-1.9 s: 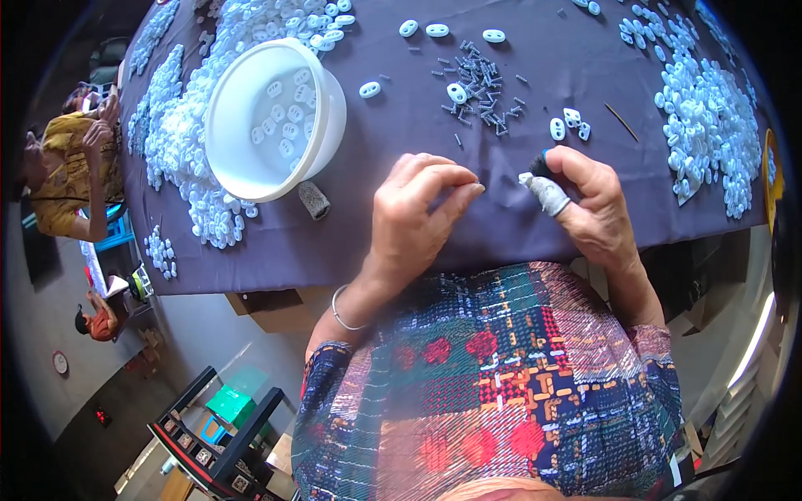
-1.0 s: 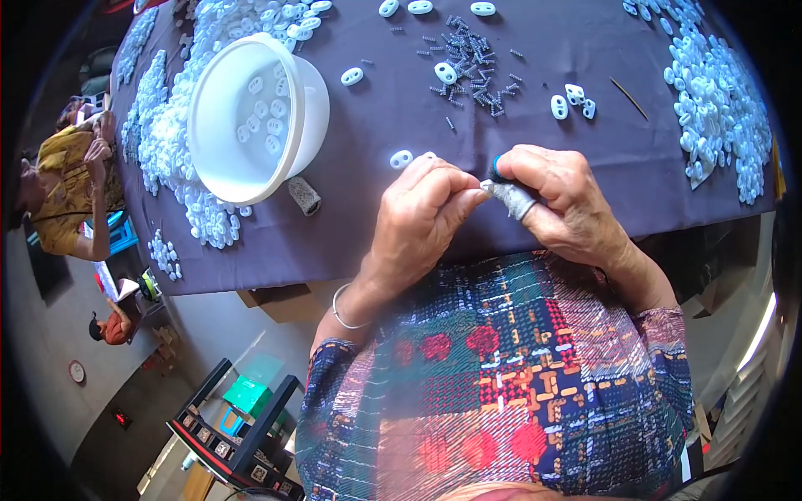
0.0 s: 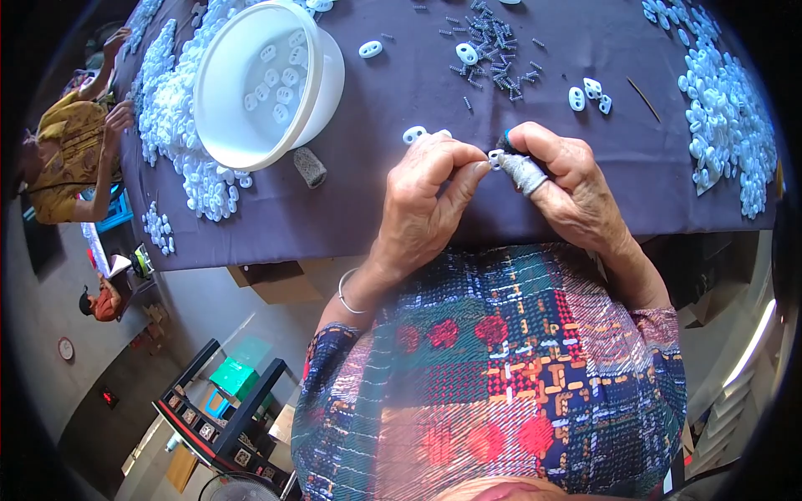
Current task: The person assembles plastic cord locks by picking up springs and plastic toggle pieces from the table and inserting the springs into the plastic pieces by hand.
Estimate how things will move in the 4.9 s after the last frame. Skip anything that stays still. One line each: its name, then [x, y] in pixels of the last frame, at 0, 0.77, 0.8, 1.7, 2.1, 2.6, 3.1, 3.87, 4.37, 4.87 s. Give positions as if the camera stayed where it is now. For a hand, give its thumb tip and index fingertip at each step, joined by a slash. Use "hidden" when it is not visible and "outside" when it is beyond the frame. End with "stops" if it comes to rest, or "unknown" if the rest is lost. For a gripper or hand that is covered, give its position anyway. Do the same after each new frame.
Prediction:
white cord lock inner plunger: [496, 159] [520, 154] [520, 155] [520, 163] [519, 163] [509, 168] [516, 170] [499, 177] [489, 190] [482, 192]
white oval cord lock shell: [445, 135] [445, 135] [445, 135] [469, 158] [478, 171] [468, 175] [449, 172] [459, 189] [465, 196] [468, 196]
small metal spring: [487, 160] [505, 156] [504, 156] [504, 163] [504, 165] [494, 170] [501, 171] [486, 180] [478, 194] hidden
left hand: [481, 169]/[477, 164] [418, 150]/[410, 135] [425, 152]/[417, 135] [465, 168]/[467, 154] [469, 172]/[466, 152] [456, 169]/[462, 154] [450, 200]/[442, 174] [454, 190]/[447, 174] [462, 195]/[455, 183] [466, 197]/[459, 185]
right hand: [511, 164]/[511, 151] [527, 163]/[527, 149] [526, 164]/[526, 151] [529, 164]/[528, 153] [528, 166]/[529, 154] [516, 178]/[517, 159] [521, 181]/[525, 157] [510, 182]/[518, 172] [502, 193]/[508, 181] [499, 199]/[502, 183]

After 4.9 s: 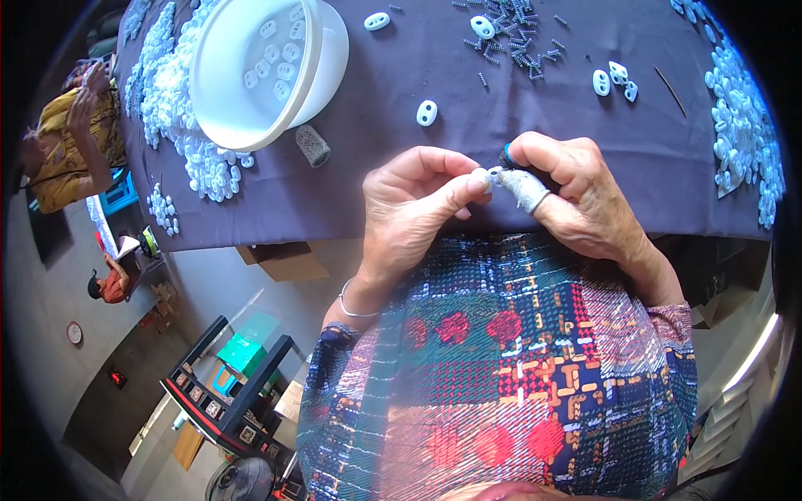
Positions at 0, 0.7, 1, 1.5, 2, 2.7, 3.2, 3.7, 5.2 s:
white cord lock inner plunger: [496, 175] [491, 174] [489, 170] [481, 155] [487, 160] hidden hidden hidden hidden
white oval cord lock shell: [481, 179] [481, 177] [479, 172] [475, 155] [483, 162] [484, 166] [481, 168] [482, 163] [482, 160]
left hand: [479, 180]/[472, 166] [479, 180]/[471, 169] [478, 174]/[470, 166] [462, 158]/[455, 150] [470, 158]/[465, 155] [476, 164]/[476, 160] [474, 166]/[475, 163] unknown
right hand: [514, 183]/[518, 166] [509, 181]/[510, 167] [509, 173]/[507, 167] [495, 175]/[494, 143] [494, 183]/[500, 157] [490, 185]/[500, 168] [491, 188]/[494, 168] [491, 182]/[493, 164] [492, 178]/[494, 165]

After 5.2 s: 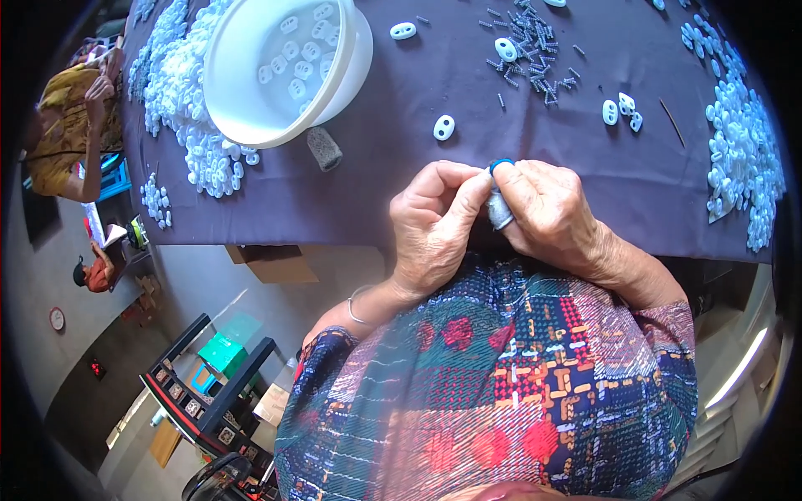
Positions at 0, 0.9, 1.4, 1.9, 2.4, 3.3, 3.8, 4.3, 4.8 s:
white cord lock inner plunger: hidden [496, 173] [499, 179] [497, 177] hidden hidden hidden hidden [522, 145]
white oval cord lock shell: [491, 178] [492, 182] [494, 187] [492, 185] [493, 177] [491, 177] [489, 176] [486, 172] [475, 164]
left hand: [485, 179]/[485, 177] [478, 177]/[482, 179] [486, 184]/[488, 181] [486, 183]/[486, 179] [479, 172]/[481, 170] [482, 176]/[481, 173] [481, 177]/[481, 172] [478, 173]/[478, 169] [469, 158]/[471, 161]
right hand: [499, 195]/[503, 183] [507, 174]/[505, 176] [514, 185]/[511, 177] [508, 186]/[507, 175] [498, 197]/[507, 170] [495, 198]/[506, 189] [491, 194]/[502, 185] [491, 189]/[500, 175] [529, 141]/[523, 131]

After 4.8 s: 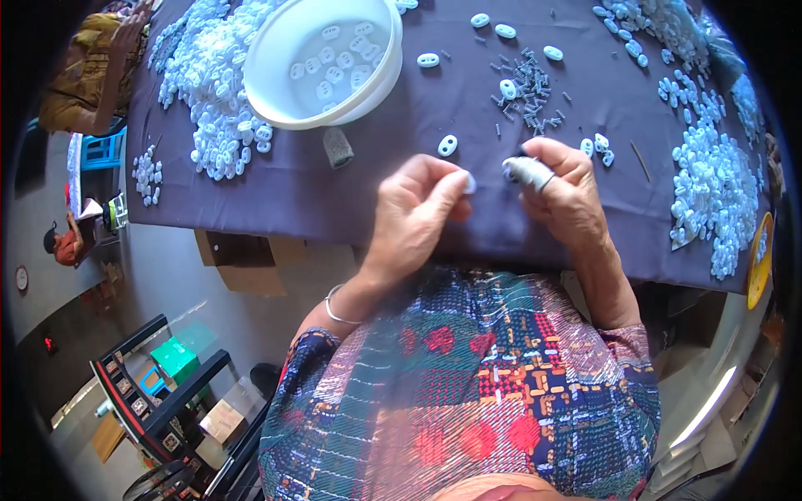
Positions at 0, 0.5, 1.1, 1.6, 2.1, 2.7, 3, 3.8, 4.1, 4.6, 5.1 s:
white cord lock inner plunger: [509, 168] [515, 158] [502, 168] [493, 158] stops
white oval cord lock shell: [467, 182] [470, 161] [456, 174] [399, 159] [460, 185] [452, 180] [464, 180] [456, 184] stops
thin wooden pick: [640, 162] [640, 162] [640, 162] [640, 162] [633, 153] hidden hidden [475, 199] stops
left hand: [463, 175]/[464, 180] [470, 158]/[468, 146] [440, 165]/[450, 156] [383, 154]/[397, 139] [451, 174]/[457, 168] [441, 172]/[448, 164] [453, 174]/[461, 162] [446, 182]/[453, 165] stops
right hand: [514, 166]/[510, 159] [521, 154]/[518, 153] [508, 173]/[514, 155] [510, 183]/[511, 164] [643, 162]/[652, 157] [641, 161]/[647, 149] [542, 204]/[544, 186] [505, 226]/[503, 193] [505, 226]/[503, 196] [503, 225]/[501, 193] [490, 221]/[491, 191]

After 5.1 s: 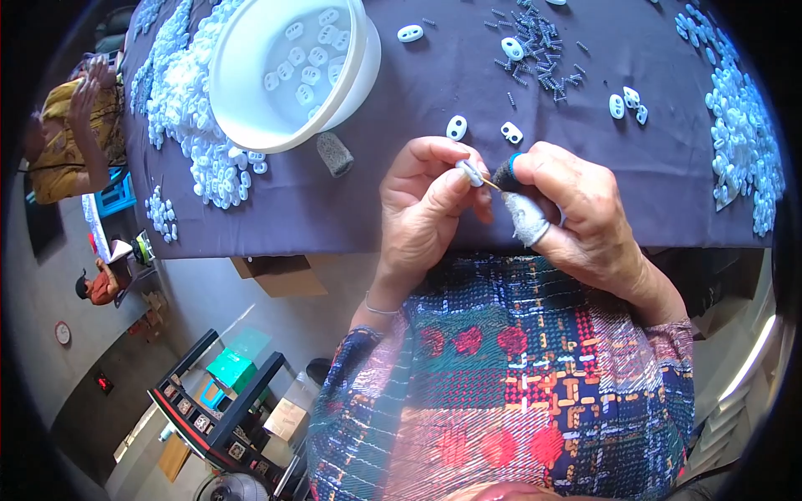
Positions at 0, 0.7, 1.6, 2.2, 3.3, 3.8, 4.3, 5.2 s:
white cord lock inner plunger: [511, 133] [511, 133] [511, 133] [511, 133] [511, 133] [512, 129] [539, 131] [549, 125]
white oval cord lock shell: [470, 173] [465, 168] [481, 141] [471, 139] [470, 172] [481, 176] [480, 165] [504, 146]
thin wooden pick: [493, 184] [490, 170] [498, 128] [515, 88] [667, 76] stops
left hand: [458, 173]/[460, 153] [467, 174]/[456, 150] [481, 141]/[478, 121] [472, 141]/[466, 128] [468, 178]/[461, 161] [480, 180]/[475, 165] [483, 170]/[474, 151] [491, 114]/[487, 107]
right hand: [519, 208]/[515, 175] [516, 194]/[512, 170] [522, 151]/[525, 120] [545, 117]/[535, 85] [539, 111]/[534, 86] [528, 135]/[535, 116] [557, 136]/[560, 115] [553, 133]/[555, 111]

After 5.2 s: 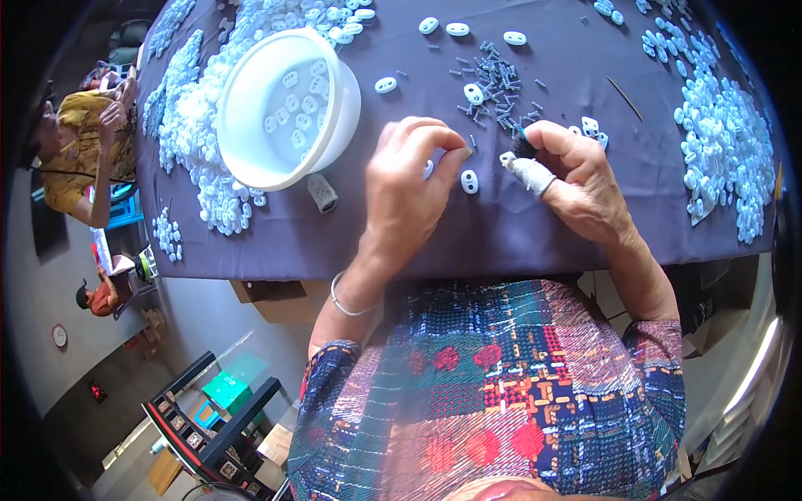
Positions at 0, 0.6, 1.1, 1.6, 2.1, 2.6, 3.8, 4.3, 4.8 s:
white cord lock inner plunger: [508, 160] [495, 176] [494, 179] [497, 168] [495, 175] [492, 170] [511, 157] [503, 176] [500, 178]
small metal spring: [470, 150] [488, 181] [488, 181] [486, 174] hidden hidden [497, 161] [490, 182] [488, 184]
left hand: [459, 153]/[455, 147] [479, 186]/[459, 153] [481, 190]/[462, 158] [472, 179]/[457, 152] [487, 180]/[477, 182] [486, 175]/[477, 178] [449, 178]/[435, 168] [458, 185]/[452, 168] [462, 189]/[461, 177]
right hand: [515, 167]/[517, 147] [512, 183]/[511, 162] [509, 188]/[509, 165] [508, 172]/[503, 164] [507, 179]/[503, 171] [504, 172]/[499, 166] [517, 163]/[513, 154] [512, 184]/[511, 169] [510, 189]/[508, 165]

